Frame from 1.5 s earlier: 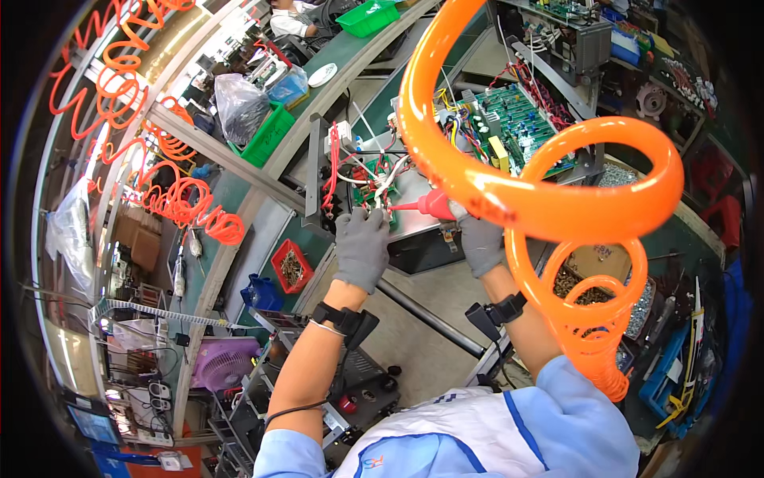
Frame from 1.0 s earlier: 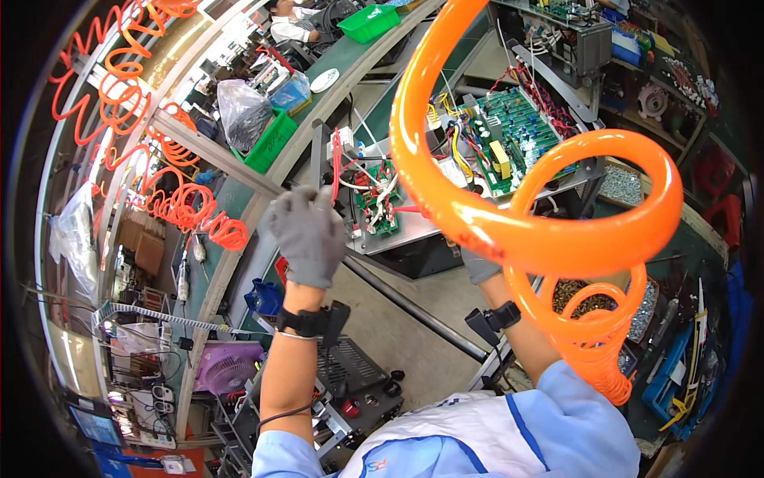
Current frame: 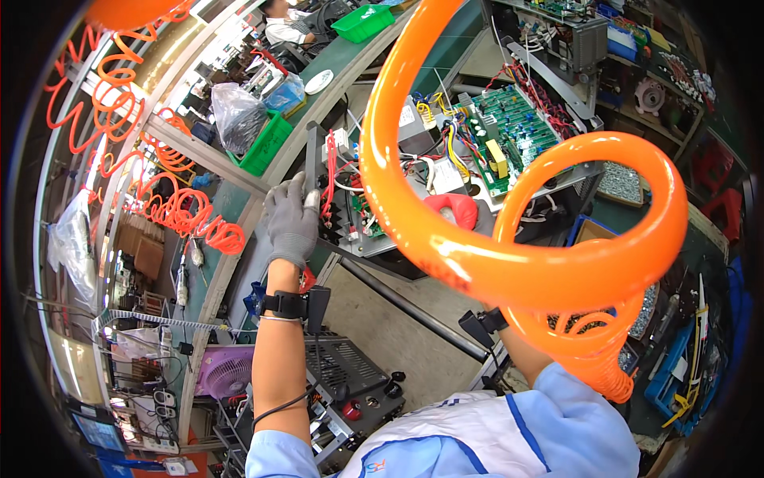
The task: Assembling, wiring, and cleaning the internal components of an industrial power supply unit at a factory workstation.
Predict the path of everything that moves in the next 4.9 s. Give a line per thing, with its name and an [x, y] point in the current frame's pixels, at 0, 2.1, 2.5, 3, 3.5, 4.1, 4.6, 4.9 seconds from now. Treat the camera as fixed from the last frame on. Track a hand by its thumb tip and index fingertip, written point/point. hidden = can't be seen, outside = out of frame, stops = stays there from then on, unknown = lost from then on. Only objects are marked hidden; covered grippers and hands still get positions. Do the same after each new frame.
red squeeze bottle: [458, 210] [435, 219] [514, 229] [494, 177] [482, 166] [460, 122] [453, 123] [454, 129]
left hand: [312, 201]/[301, 183] [334, 189]/[320, 167] [340, 187]/[327, 162] [352, 191]/[342, 162] [354, 192]/[340, 163] [344, 185]/[335, 160] stops
right hand: [444, 209]/[458, 210] [440, 223]/[444, 217] [503, 237]/[531, 223] [510, 177]/[499, 164] [497, 164]/[481, 152] [456, 135]/[462, 111] [451, 138]/[457, 112] [454, 137]/[456, 117]

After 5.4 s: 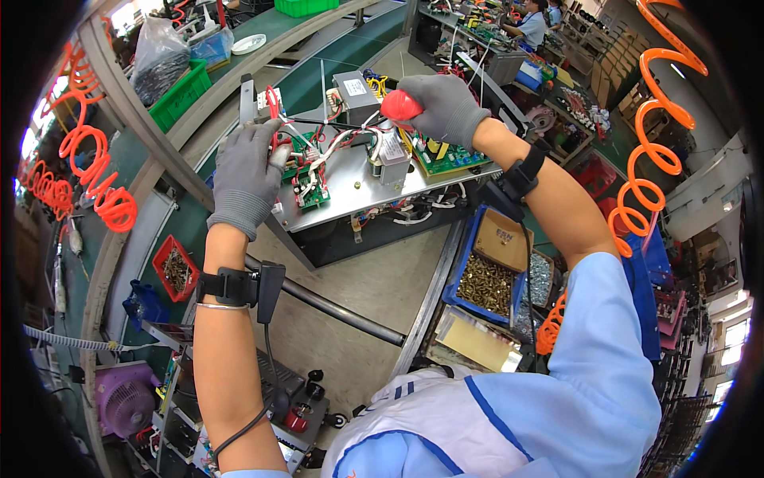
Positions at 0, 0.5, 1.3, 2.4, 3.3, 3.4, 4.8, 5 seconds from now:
red squeeze bottle: [401, 106] [409, 107] [406, 106] [541, 185] [529, 183] [528, 182] [529, 182] [540, 187]
right hand: [398, 117]/[406, 96] [406, 117]/[415, 97] [401, 116]/[412, 98] [539, 192]/[557, 179] [541, 183]/[545, 180] [541, 184]/[545, 181] [536, 182]/[539, 181] [543, 189]/[552, 189]

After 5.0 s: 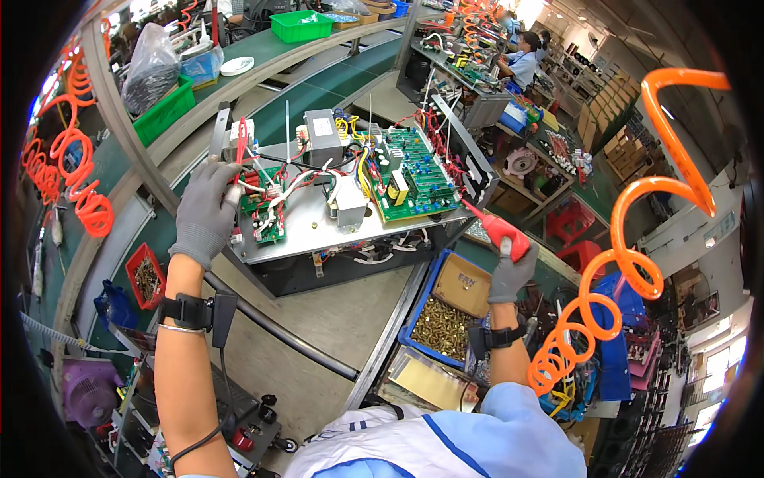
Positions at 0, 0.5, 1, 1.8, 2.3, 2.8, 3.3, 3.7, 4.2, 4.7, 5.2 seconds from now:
red squeeze bottle: [503, 235] [466, 231] [494, 230] [478, 220] [479, 212] [482, 221] [497, 220] [492, 189] [483, 189] [490, 206] [493, 213]
right hand: [505, 237]/[515, 238] [477, 243]/[476, 228] [497, 238]/[500, 225] [483, 231]/[488, 216] [485, 220]/[487, 207] [488, 231]/[490, 216] [502, 229]/[508, 216] [496, 194]/[502, 182] [488, 192]/[491, 183] [497, 211]/[499, 199] [497, 220]/[506, 211]

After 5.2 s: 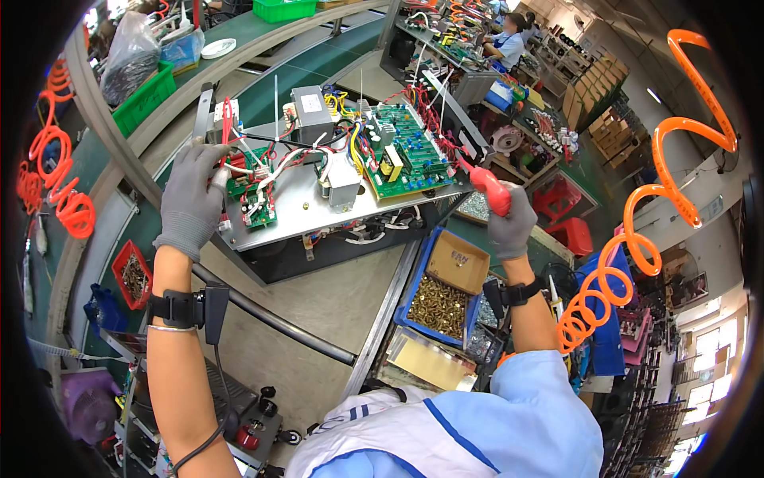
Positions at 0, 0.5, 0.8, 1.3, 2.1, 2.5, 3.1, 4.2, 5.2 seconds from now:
red squeeze bottle: [489, 189] [523, 234] [490, 259] [442, 249] [447, 227] [461, 213] [462, 218] [477, 316] [461, 298]
left hand: [219, 169]/[223, 148] [209, 163]/[217, 140] [204, 157]/[213, 134] [194, 150]/[202, 129] [186, 150]/[192, 129] [186, 155]/[192, 134] [195, 155]/[202, 136] [213, 151]/[215, 138] [210, 170]/[208, 149]
right hand: [493, 196]/[503, 187] [524, 230]/[511, 226] [485, 248]/[481, 248] [443, 252]/[448, 242] [442, 224]/[453, 221] [452, 205]/[464, 212] [455, 212]/[467, 216] [435, 278]/[425, 285] [358, 219]/[345, 225]

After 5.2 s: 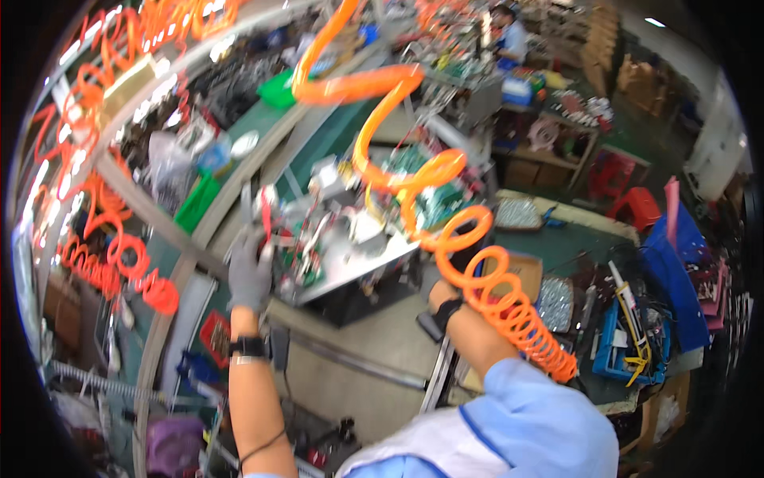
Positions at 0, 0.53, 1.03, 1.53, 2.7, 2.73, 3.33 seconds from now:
open power supply unit chassis: [364, 233] [364, 233] [364, 233] [374, 223] [379, 202] stops
left hand: [270, 245]/[266, 229] [282, 245]/[276, 231] [268, 250]/[254, 232] [254, 250]/[253, 245] [243, 181]/[240, 181] [243, 181]/[239, 182] [241, 187]/[233, 180]
right hand: [423, 256]/[413, 264] [407, 268]/[396, 278] [425, 252]/[426, 245] [487, 187]/[496, 184] [491, 228]/[498, 200] [494, 234]/[500, 206] [510, 291]/[502, 275]

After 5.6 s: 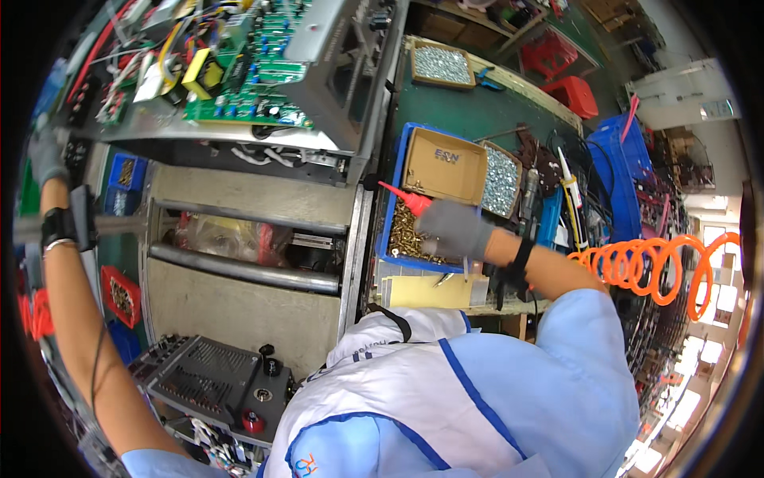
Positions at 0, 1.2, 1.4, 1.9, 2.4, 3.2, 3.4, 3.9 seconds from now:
red squeeze bottle: [415, 203] [415, 203] [415, 203] [415, 203] [415, 203] [415, 203] [415, 203] [434, 187]
blue bin of brass screws: [432, 201] [432, 201] [432, 201] [432, 201] [432, 201] [438, 183] stops
right hand: [428, 238]/[423, 223] [412, 240]/[381, 232] [416, 238]/[386, 229] [420, 239]/[390, 230] [487, 136]/[483, 113] [473, 138]/[471, 124] [477, 138]/[473, 124] [463, 224]/[455, 219]

